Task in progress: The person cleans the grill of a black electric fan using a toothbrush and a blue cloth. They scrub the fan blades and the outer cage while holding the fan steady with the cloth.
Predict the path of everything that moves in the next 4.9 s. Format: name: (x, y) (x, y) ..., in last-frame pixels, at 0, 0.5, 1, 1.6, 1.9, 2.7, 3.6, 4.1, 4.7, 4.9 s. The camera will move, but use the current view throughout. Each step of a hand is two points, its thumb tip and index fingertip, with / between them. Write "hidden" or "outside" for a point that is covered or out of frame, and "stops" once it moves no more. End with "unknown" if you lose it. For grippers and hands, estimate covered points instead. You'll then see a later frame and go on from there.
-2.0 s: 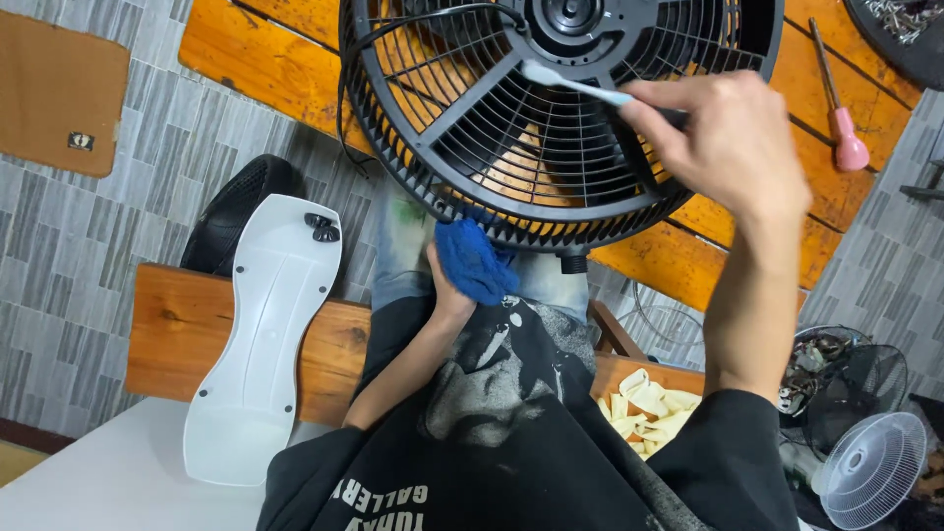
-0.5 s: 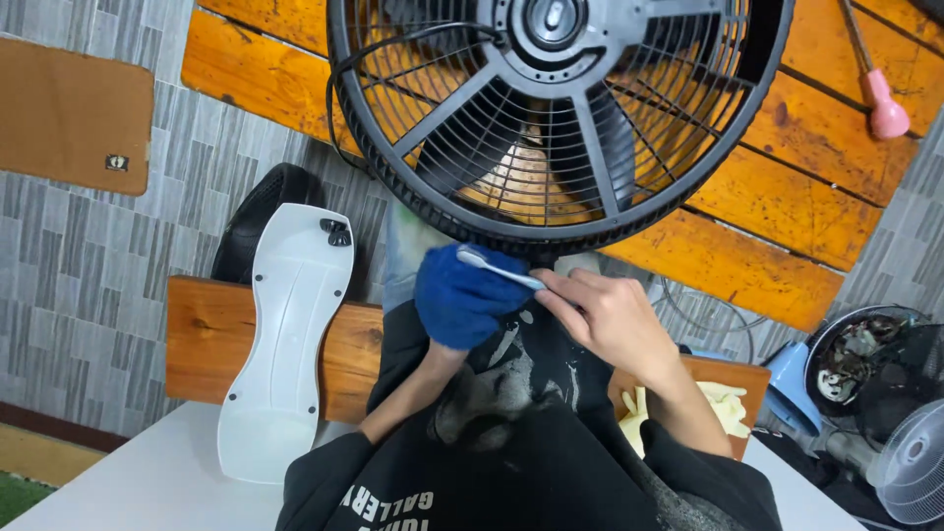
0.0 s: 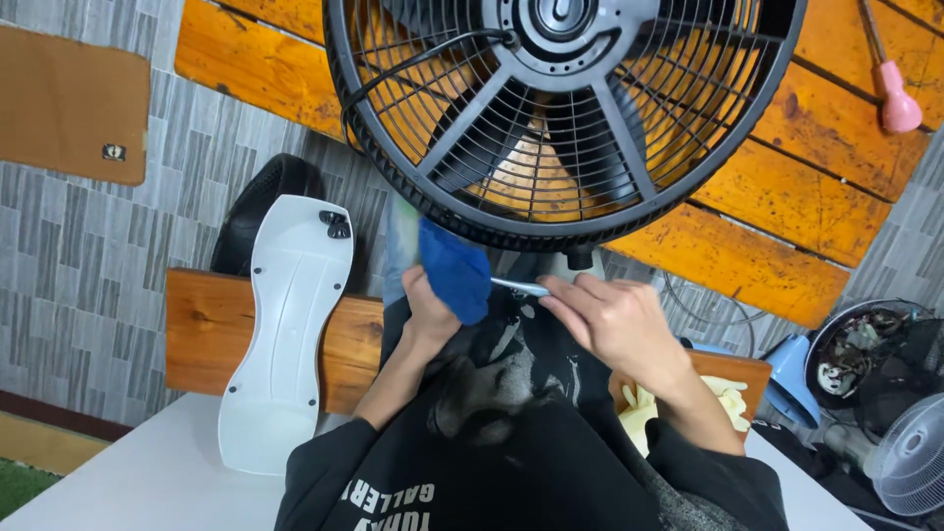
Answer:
light blue toothbrush: (528, 288) (641, 256) (617, 199) (573, 192) (578, 199) (578, 261) (577, 200) (523, 187) (551, 209) (525, 203)
right hand: (547, 298)/(545, 287) (672, 278)/(656, 261) (669, 211)/(664, 196) (617, 200)/(621, 187) (618, 210)/(621, 196) (611, 278)/(599, 254) (618, 227)/(606, 201) (570, 200)/(558, 184) (592, 229)/(576, 203) (571, 224)/(559, 200)

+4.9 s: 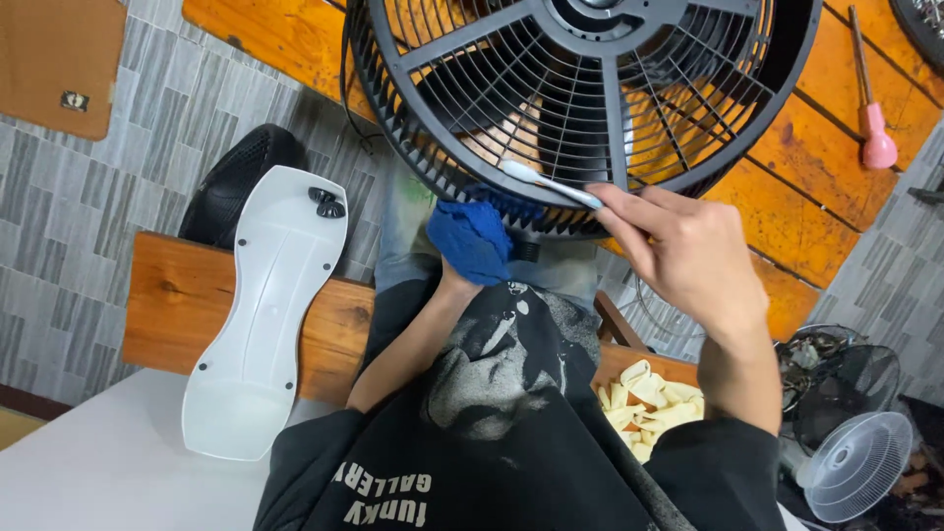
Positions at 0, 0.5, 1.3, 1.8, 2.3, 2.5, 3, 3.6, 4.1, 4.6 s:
light blue toothbrush: (562, 189) (597, 194) (593, 184) (605, 187) (578, 165) (597, 176) (612, 183) (615, 177) (601, 163) (613, 168)
right hand: (606, 213)/(596, 189) (643, 206)/(627, 185) (638, 206)/(627, 184) (643, 199)/(632, 178) (620, 186)/(611, 163) (637, 198)/(626, 174) (647, 199)/(639, 179) (656, 196)/(644, 175) (646, 185)/(633, 165) (648, 185)/(635, 164)

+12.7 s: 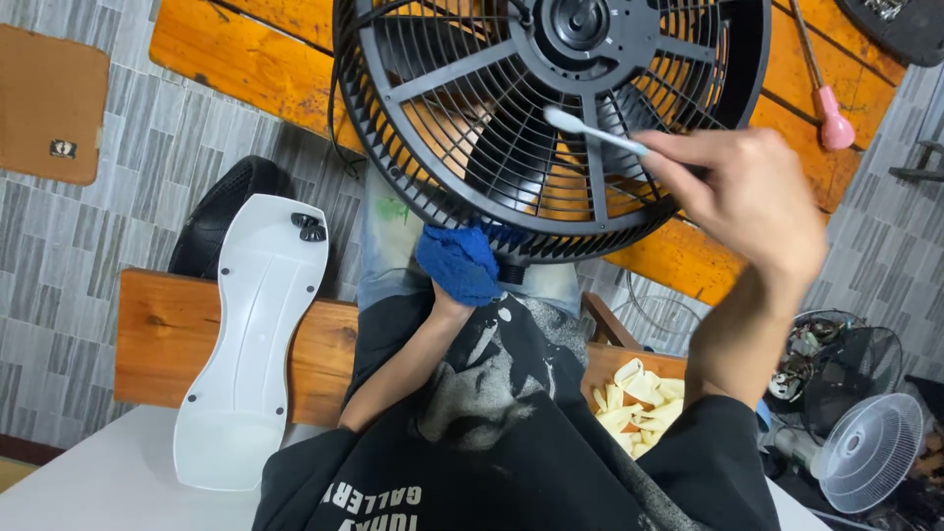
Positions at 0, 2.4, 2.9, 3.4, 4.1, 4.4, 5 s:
light blue toothbrush: (608, 137) (562, 294) (506, 296) (636, 131) (631, 87) (621, 87) (611, 83)
right hand: (646, 161)/(636, 139) (595, 315)/(583, 299) (528, 307)/(519, 298) (669, 162)/(667, 140) (678, 83)/(674, 65) (670, 88)/(667, 69) (656, 86)/(644, 74)

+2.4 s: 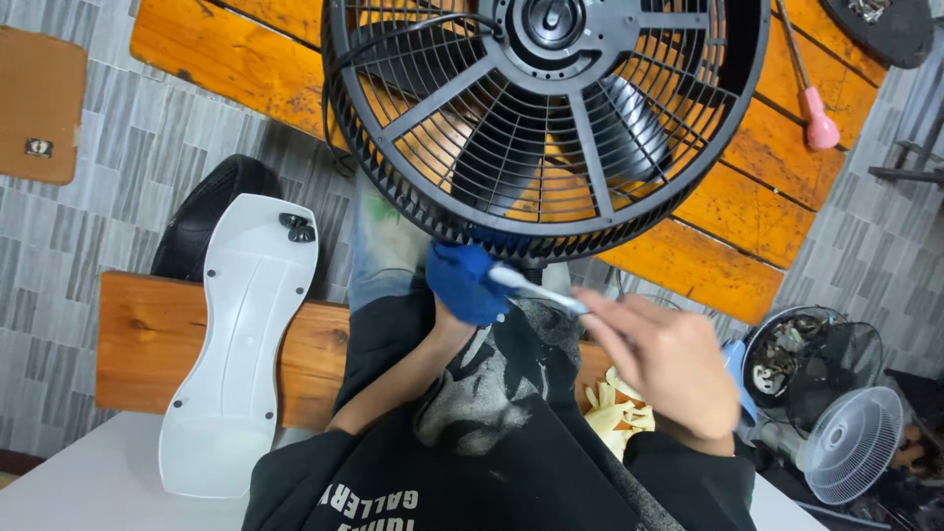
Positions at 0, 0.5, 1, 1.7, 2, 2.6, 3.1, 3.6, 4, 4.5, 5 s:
light blue toothbrush: (552, 295) (496, 298) (624, 131) (619, 88) (608, 87) (599, 84) (591, 105) (577, 100) (574, 105) (595, 123) (576, 125)
right hand: (585, 316)/(573, 299) (518, 309)/(509, 300) (657, 162)/(654, 141) (665, 84)/(661, 66) (657, 89)/(654, 70) (643, 88)/(631, 75) (632, 118)/(623, 101) (621, 110)/(615, 92) (618, 114)/(614, 94) (630, 135)/(623, 123) (619, 140)/(612, 124)

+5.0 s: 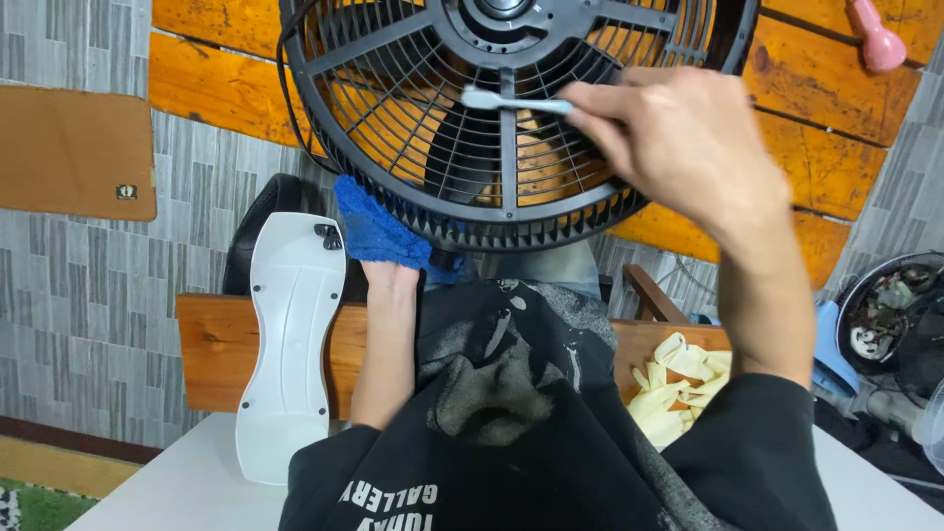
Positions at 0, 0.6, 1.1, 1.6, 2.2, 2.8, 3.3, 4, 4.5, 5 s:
light blue toothbrush: (531, 103) (534, 84) (567, 90) (552, 112) (571, 126) (597, 141) (538, 133) (534, 156) (584, 168) (549, 181)
right hand: (577, 113)/(573, 94) (580, 94)/(574, 74) (608, 100)/(600, 83) (591, 122)/(589, 103) (610, 133)/(601, 112) (632, 150)/(617, 130) (590, 143)/(579, 123) (583, 173)/(571, 153) (621, 178)/(611, 161) (598, 194)/(589, 172)

